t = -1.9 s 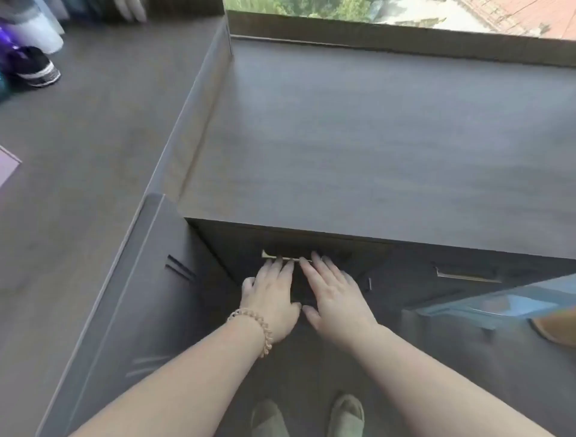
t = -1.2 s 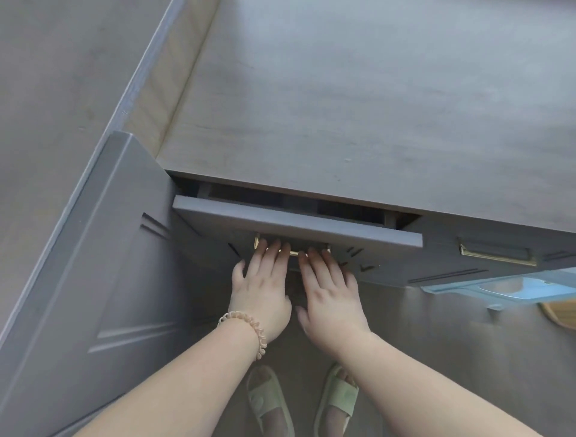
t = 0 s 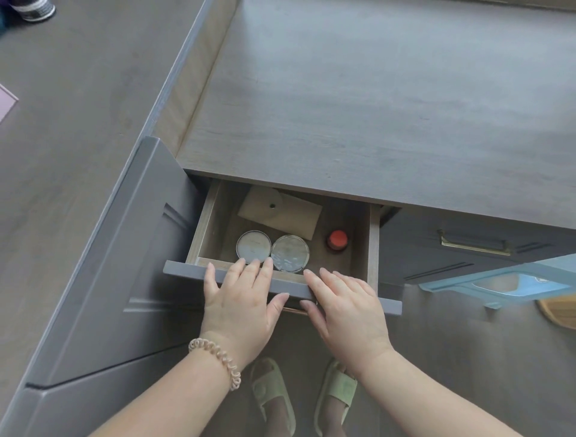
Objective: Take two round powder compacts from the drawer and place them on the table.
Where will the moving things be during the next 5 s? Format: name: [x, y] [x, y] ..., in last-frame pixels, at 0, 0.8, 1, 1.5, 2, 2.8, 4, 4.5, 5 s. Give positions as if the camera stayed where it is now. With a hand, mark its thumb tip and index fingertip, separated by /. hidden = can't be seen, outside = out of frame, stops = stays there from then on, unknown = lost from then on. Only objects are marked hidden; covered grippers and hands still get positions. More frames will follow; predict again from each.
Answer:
wooden drawer with gray front: [286, 248] [285, 278] [286, 281] [283, 296] stops
round silver compact: [253, 247] [253, 247] [253, 247] [251, 276] [249, 302] [263, 256] [511, 131] [493, 133] [488, 134]
round clear-lidded compact: [290, 253] [290, 253] [290, 253] [290, 253] [276, 312] [304, 277] [550, 140] [541, 138] [546, 138]
left hand: [282, 291]/[264, 270] [268, 362]/[250, 337] [266, 375]/[248, 349] [257, 297]/[258, 263] [249, 314]/[244, 279] [283, 279]/[260, 238] [530, 145]/[503, 114] [511, 144]/[484, 104] [484, 129]/[450, 99]
right hand: [307, 299]/[313, 275] [301, 372]/[303, 340] [299, 386]/[302, 352] [295, 319]/[285, 291] [287, 310]/[260, 285] [309, 305]/[296, 253] [546, 160]/[554, 107] [536, 158]/[549, 108] [550, 150]/[565, 109]

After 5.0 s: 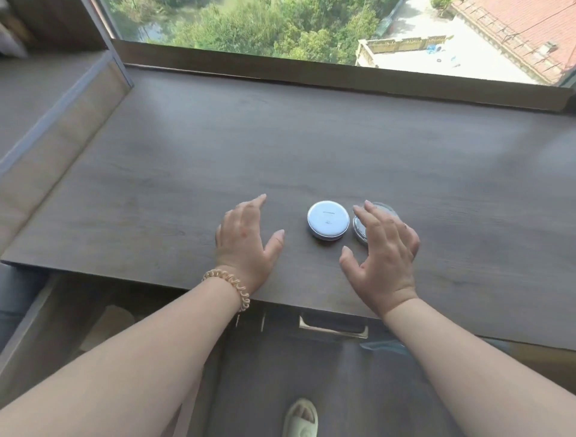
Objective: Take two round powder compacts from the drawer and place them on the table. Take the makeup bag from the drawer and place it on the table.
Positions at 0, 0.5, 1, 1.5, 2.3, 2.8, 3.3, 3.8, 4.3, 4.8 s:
tan makeup pouch: [106, 328] [106, 328] [120, 341] [120, 346] [63, 295] [269, 276] [469, 257] [461, 245] stops
left hand: [283, 227]/[262, 195] [94, 326]/[91, 311] [99, 370]/[110, 324] [111, 349]/[108, 313] [65, 307]/[18, 250] [255, 282]/[245, 215] [466, 268]/[441, 211] [459, 260]/[442, 220] [448, 282]/[440, 253] [227, 337]/[230, 321]
right hand: [347, 247]/[356, 209] [139, 365]/[131, 343] [122, 362]/[145, 320] [129, 366]/[143, 326] [91, 315]/[80, 301] [287, 293]/[304, 273] [485, 267]/[492, 253] [481, 252]/[490, 235] [460, 263]/[454, 245] [255, 324]/[245, 304]

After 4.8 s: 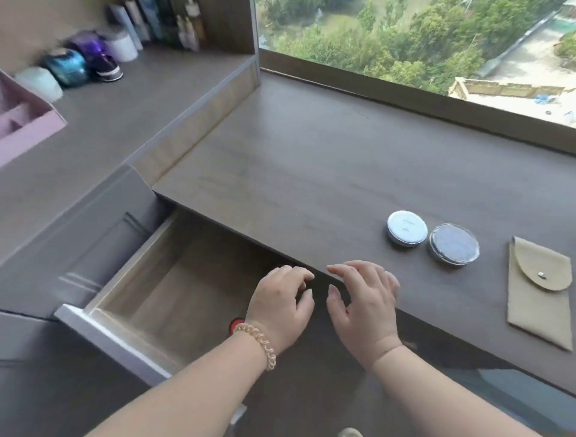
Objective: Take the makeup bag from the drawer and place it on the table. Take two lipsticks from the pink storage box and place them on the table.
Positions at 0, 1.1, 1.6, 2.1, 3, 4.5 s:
wooden drawer with gray front: [176, 302] [158, 277] [191, 273] [210, 271] stops
left hand: [308, 290]/[312, 280] [147, 382]/[187, 330] unknown
right hand: [335, 286]/[330, 269] [195, 362]/[191, 358] unknown

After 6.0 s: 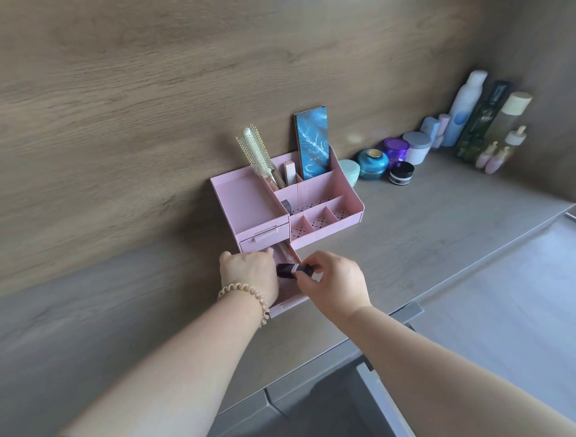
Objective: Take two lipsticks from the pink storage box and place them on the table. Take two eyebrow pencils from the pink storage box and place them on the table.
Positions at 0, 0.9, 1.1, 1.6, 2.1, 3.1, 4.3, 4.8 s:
black lipstick: [293, 270] [502, 296] outside outside outside outside stops
slim beige lipstick with white end: hidden [444, 274] [550, 340] outside outside outside stops
pair of brown eyebrow pencils: [277, 177] [277, 177] [277, 177] [277, 177] [277, 177] [277, 177] [277, 175] [291, 138]
left hand: [260, 266]/[269, 263] [451, 269]/[442, 273] [569, 332]/[561, 333] outside outside outside [276, 227]/[261, 212] [275, 227]/[260, 212]
right hand: [301, 270]/[305, 273] [465, 305]/[472, 290] outside outside outside outside [284, 175]/[287, 181] [293, 138]/[289, 141]

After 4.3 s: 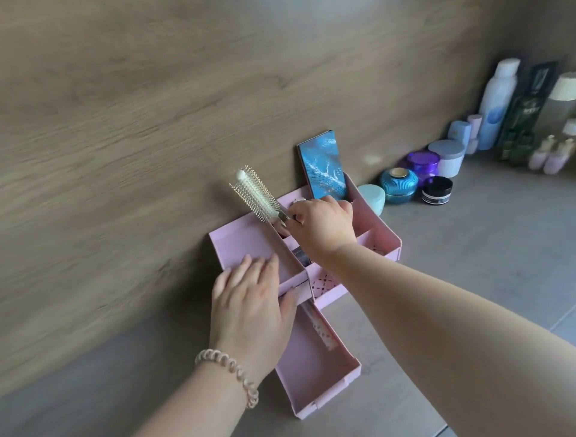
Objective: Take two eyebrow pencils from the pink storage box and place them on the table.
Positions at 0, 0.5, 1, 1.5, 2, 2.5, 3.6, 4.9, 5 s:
pair of brown eyebrow pencils: [286, 217] [298, 171] [288, 207] [357, 180] outside hidden hidden hidden hidden
left hand: [291, 290]/[271, 269] [290, 289]/[270, 268] [292, 292]/[271, 269] [290, 293]/[269, 271] outside/[548, 304] unknown
right hand: [293, 217]/[298, 224] [298, 173]/[294, 176] [292, 215]/[290, 212] [360, 159]/[360, 177] outside unknown

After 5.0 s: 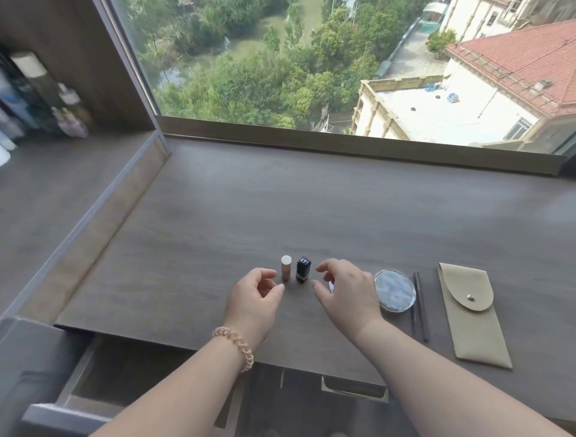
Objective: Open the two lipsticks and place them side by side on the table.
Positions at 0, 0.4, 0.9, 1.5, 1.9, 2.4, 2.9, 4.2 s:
black lipstick: [303, 269] [303, 266] [319, 242] [321, 240] [329, 242] [381, 281] [368, 238] [341, 252]
black lipstick cap: hidden hidden hidden hidden hidden [254, 170] [336, 238] [310, 250]
left hand: [282, 283]/[278, 274] [283, 269]/[275, 249] [331, 245]/[321, 236] [336, 223]/[321, 236] [339, 214]/[327, 238] [257, 161]/[263, 167] [389, 246]/[366, 233] [344, 249]/[341, 249]
right hand: [315, 278]/[317, 267] [300, 260]/[304, 256] [315, 227]/[318, 218] [323, 260]/[325, 259] [330, 250]/[334, 262] [381, 295]/[381, 296] [359, 251]/[362, 250] [324, 274]/[333, 262]

